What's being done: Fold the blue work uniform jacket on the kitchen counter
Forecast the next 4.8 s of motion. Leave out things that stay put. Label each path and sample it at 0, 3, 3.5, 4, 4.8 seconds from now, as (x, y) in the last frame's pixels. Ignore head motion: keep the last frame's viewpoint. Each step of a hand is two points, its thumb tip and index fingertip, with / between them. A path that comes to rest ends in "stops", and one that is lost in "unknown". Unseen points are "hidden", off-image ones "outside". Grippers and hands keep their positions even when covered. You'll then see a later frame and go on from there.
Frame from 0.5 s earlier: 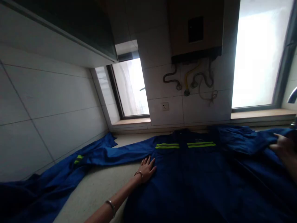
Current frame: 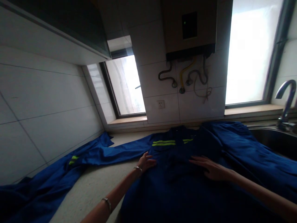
left hand: (149, 151)/(154, 156) (147, 165)/(146, 167) (148, 163)/(148, 165) (148, 155)/(146, 157) (152, 175)/(155, 168)
right hand: (209, 172)/(192, 160) (229, 153)/(219, 151) (205, 139)/(202, 135) (206, 130)/(204, 129) (186, 142)/(187, 136)

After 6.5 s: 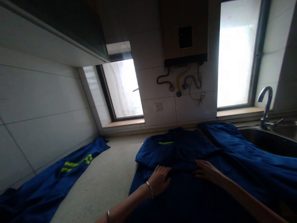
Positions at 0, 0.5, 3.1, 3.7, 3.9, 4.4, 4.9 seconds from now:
blue work uniform jacket: (180, 175) (181, 177) (180, 175) (181, 174) (181, 174) (179, 164) (177, 163)
left hand: (170, 180)/(172, 170) (172, 188)/(178, 180) (154, 167)/(160, 165) (156, 164)/(155, 156) (156, 164)/(155, 156) (153, 146)/(154, 143) (161, 140)/(161, 137)
right hand: (197, 161)/(197, 159) (193, 162)/(195, 166) unknown

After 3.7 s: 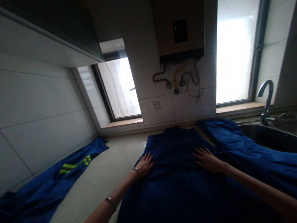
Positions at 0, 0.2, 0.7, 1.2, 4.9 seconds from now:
blue work uniform jacket: (179, 173) (178, 173) (177, 163) (176, 161) (184, 184)
left hand: (154, 164)/(153, 156) (154, 164)/(153, 156) (151, 145)/(152, 142) (160, 139)/(159, 136) (91, 213)/(99, 204)
right hand: (197, 161)/(192, 152) (197, 165)/(192, 155) (188, 132)/(187, 131) (184, 134)/(184, 131) unknown

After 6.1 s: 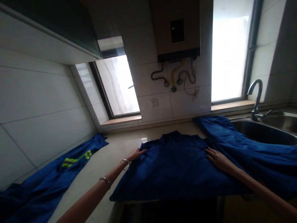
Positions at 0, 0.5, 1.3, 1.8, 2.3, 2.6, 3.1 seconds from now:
blue work uniform jacket: (176, 168) (180, 178) (179, 177) (176, 174) (178, 172) stops
left hand: (146, 150)/(141, 153) (141, 163)/(138, 161) (142, 153)/(143, 151) (131, 142)/(131, 141) (142, 147)/(141, 149) (141, 146)/(140, 147) (166, 151)/(163, 143)
right hand: (207, 156)/(205, 150) (221, 154)/(218, 152) (206, 134)/(206, 133) (207, 136)/(208, 136) (205, 138)/(207, 139) (206, 138)/(208, 139) (184, 151)/(183, 142)

